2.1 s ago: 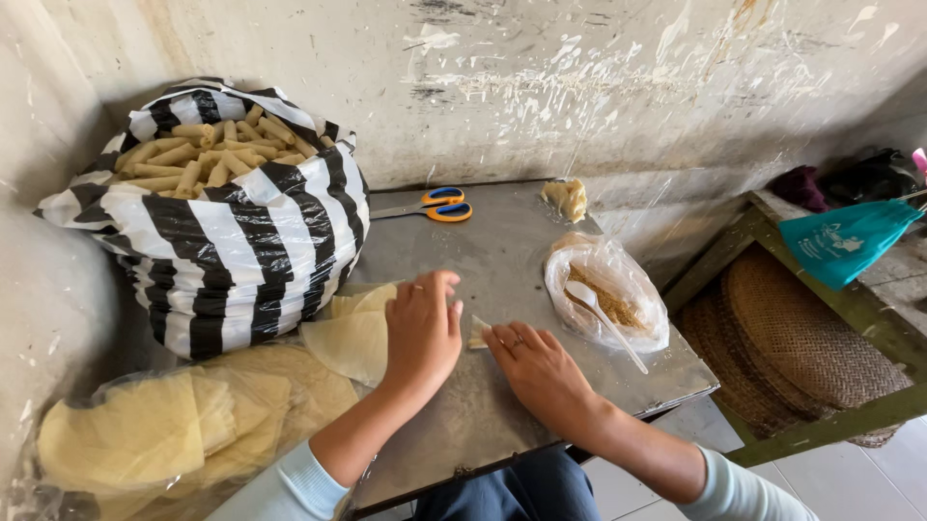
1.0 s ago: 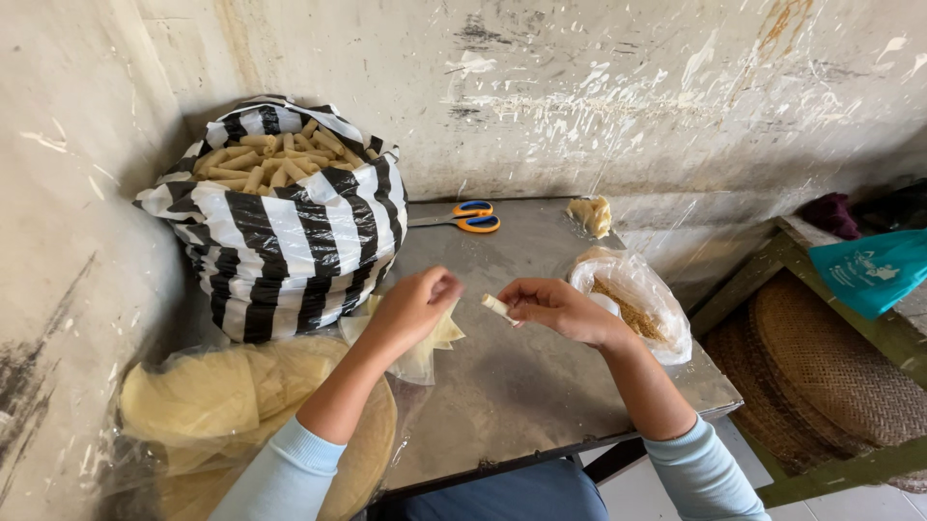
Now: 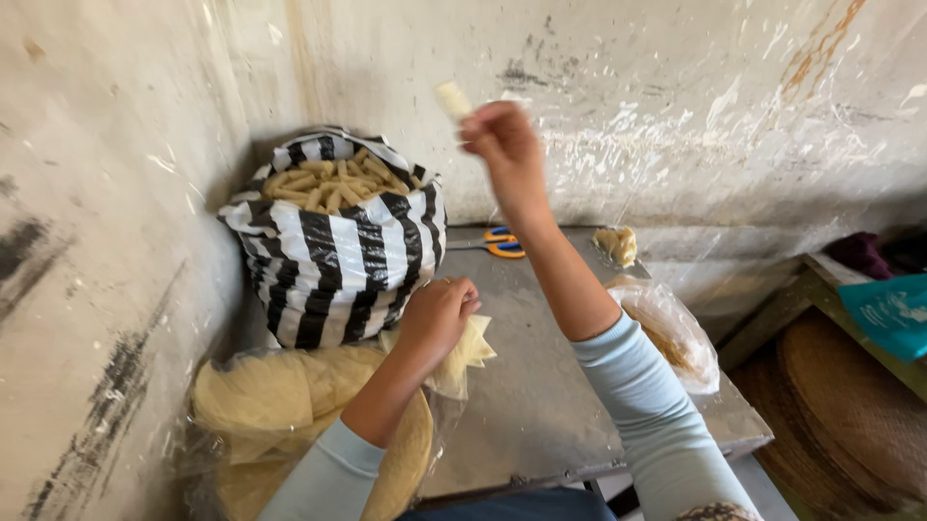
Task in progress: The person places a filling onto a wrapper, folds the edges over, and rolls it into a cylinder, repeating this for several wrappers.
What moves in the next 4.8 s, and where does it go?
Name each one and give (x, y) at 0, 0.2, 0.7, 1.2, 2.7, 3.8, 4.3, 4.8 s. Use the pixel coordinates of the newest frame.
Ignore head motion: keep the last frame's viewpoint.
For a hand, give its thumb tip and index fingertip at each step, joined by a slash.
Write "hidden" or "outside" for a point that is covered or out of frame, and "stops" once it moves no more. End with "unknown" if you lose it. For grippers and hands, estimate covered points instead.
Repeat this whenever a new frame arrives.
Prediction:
pile of triangular wrappers: (461, 352) (461, 352) (461, 352) (464, 344) (491, 343) (529, 318) (555, 295) (603, 303)
thin stack of triangular wrappers: hidden hidden hidden hidden hidden (507, 299) (519, 307) (528, 302)
left hand: (478, 302)/(470, 296) (430, 303)/(443, 296) (443, 349)/(429, 302) (446, 353)/(439, 297) (458, 325)/(455, 314) (451, 304)/(444, 299) (445, 283)/(439, 282) (461, 289)/(452, 271)
right hand: (473, 127)/(479, 120) (446, 201)/(441, 191) (493, 307)/(490, 297) (493, 319)/(489, 308) (479, 318)/(474, 315) (526, 271)/(518, 265) (526, 272)/(519, 267) (536, 268)/(534, 255)

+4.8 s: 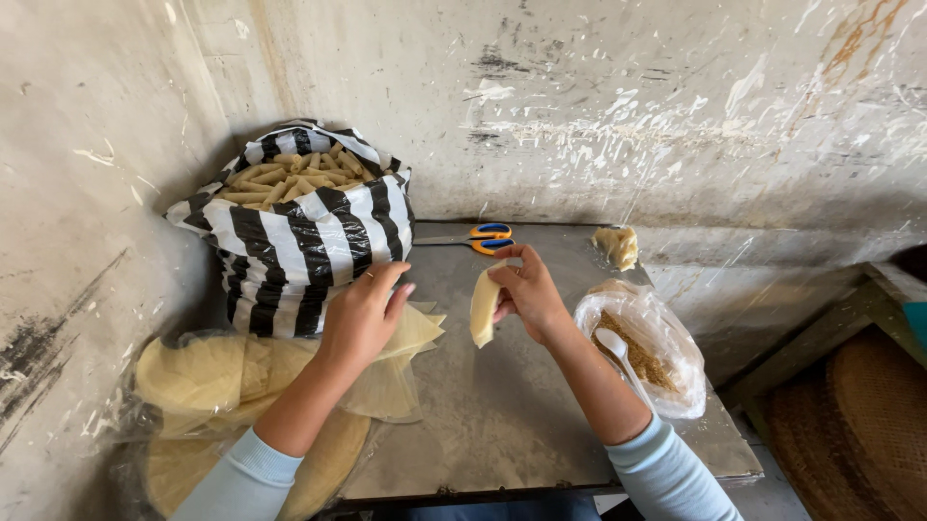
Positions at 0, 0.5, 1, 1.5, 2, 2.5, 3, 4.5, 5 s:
thin stack of triangular wrappers: (484, 307) (474, 285) (455, 281) (448, 280) (445, 282) (421, 256) (434, 273) (444, 282) (446, 284)
left hand: (406, 291)/(398, 270) (457, 268)/(472, 274) (438, 263)/(459, 265) (426, 259)/(444, 260) (422, 259)/(439, 257) (399, 247)/(418, 255) (414, 256)/(433, 261) (422, 262)/(440, 268) (424, 264)/(441, 268)
right hand: (492, 271)/(496, 255) (518, 250)/(511, 241) (473, 279)/(486, 258) (478, 290)/(487, 267) (478, 289)/(484, 278) (494, 312)/(497, 304) (511, 312)/(513, 306) (501, 312)/(508, 304) (498, 314)/(509, 295)

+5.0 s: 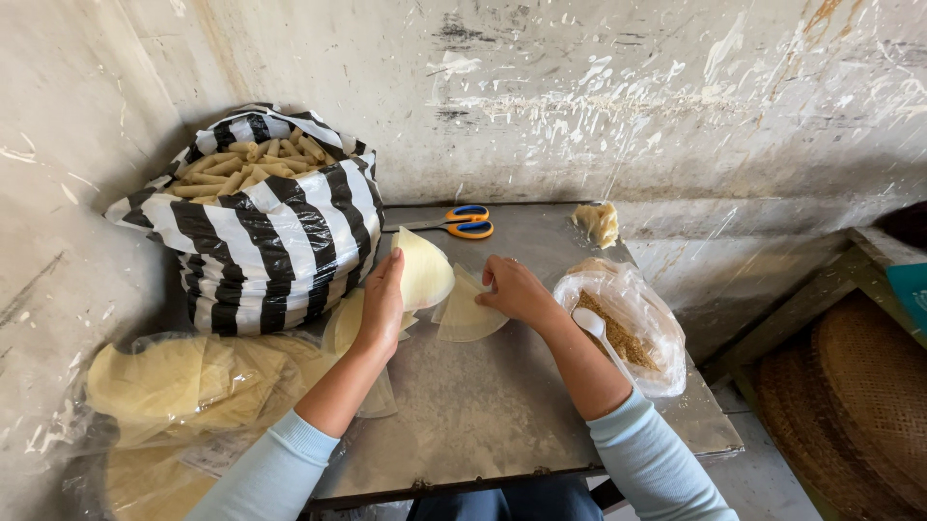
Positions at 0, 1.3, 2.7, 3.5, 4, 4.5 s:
thin stack of triangular wrappers: (422, 271) (434, 285) (417, 271) (434, 287) (434, 288) (416, 278)
left hand: (396, 251)/(415, 254) (407, 263)/(434, 266) (391, 257)/(411, 264) (411, 257)/(438, 260) (414, 261)/(435, 266) (384, 253)/(406, 254)
right hand: (478, 298)/(488, 279) (464, 265)/(451, 238) (477, 310)/(483, 287) (451, 274)/(462, 263) (452, 274)/(457, 263) (465, 330)/(468, 318)

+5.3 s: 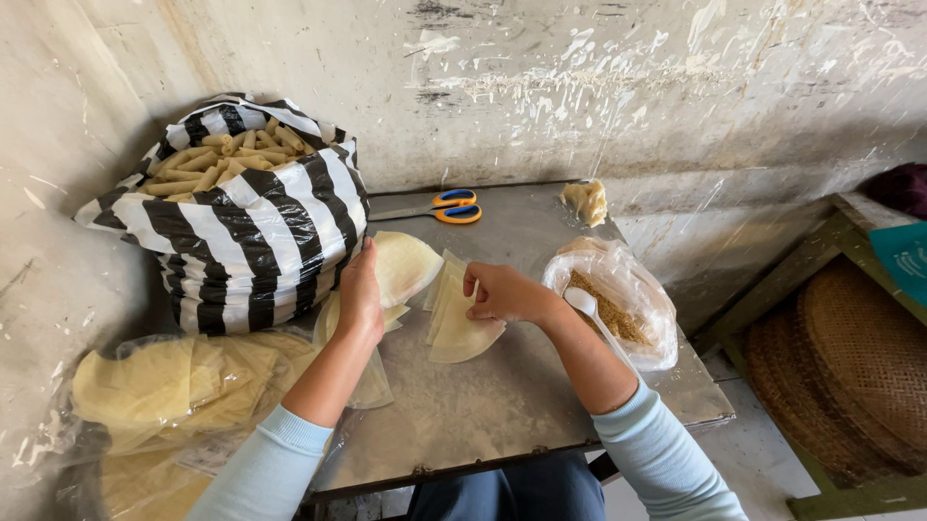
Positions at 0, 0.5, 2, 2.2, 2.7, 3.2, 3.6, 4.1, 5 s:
thin stack of triangular wrappers: (403, 266) (409, 268) (415, 266) (413, 266) (413, 270) (414, 271) (427, 283) (426, 295) (409, 263)
single triangular wrapper: hidden hidden (442, 314) (463, 358) (461, 358) (464, 357) (464, 357) (464, 357) hidden
left hand: (368, 241)/(384, 240) (372, 241)/(391, 244) (396, 243)/(413, 253) (391, 244)/(404, 251) (391, 241)/(407, 251) (395, 242)/(408, 255) (414, 252)/(423, 260) (416, 253)/(425, 262) (385, 242)/(399, 257)
right hand: (470, 316)/(473, 294) (468, 315)/(468, 284) (450, 293)/(438, 280) (454, 330)/(455, 314) (466, 332)/(469, 305) (462, 326)/(468, 291) (444, 271)/(458, 256) (443, 273)/(456, 258) (460, 358)/(451, 331)

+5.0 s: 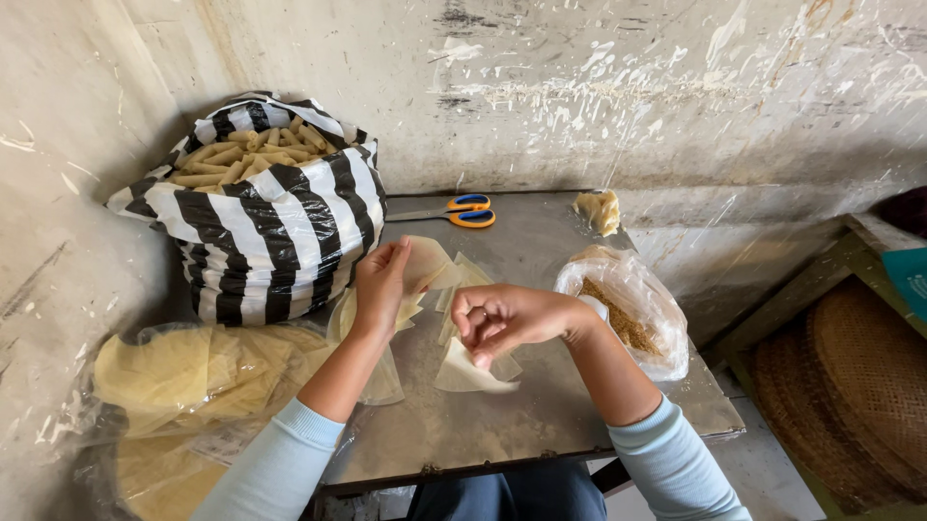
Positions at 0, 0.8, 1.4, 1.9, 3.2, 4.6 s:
thin stack of triangular wrappers: (427, 265) (413, 260) (405, 260) (410, 279) hidden hidden
left hand: (406, 243)/(418, 259) (402, 241)/(402, 250) (394, 241)/(399, 222) (409, 267)/(411, 260) (462, 367)/(439, 278) (458, 372)/(443, 280)
right hand: (476, 360)/(468, 333) (480, 348)/(484, 322) (484, 348)/(487, 322) (486, 266)/(496, 256) (624, 222)/(598, 199) (526, 265)/(512, 269)

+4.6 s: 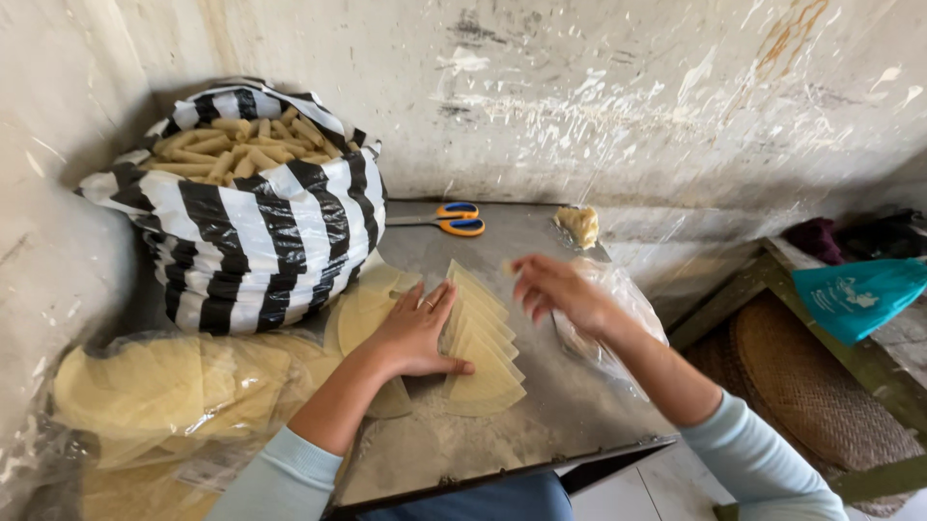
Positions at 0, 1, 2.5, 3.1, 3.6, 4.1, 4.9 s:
right hand: (533, 270)/(516, 274) (536, 362)/(487, 334) (501, 281)/(451, 278) (532, 250)/(482, 234) (531, 340)/(463, 305) (508, 379)/(467, 337) (496, 368)/(451, 333)

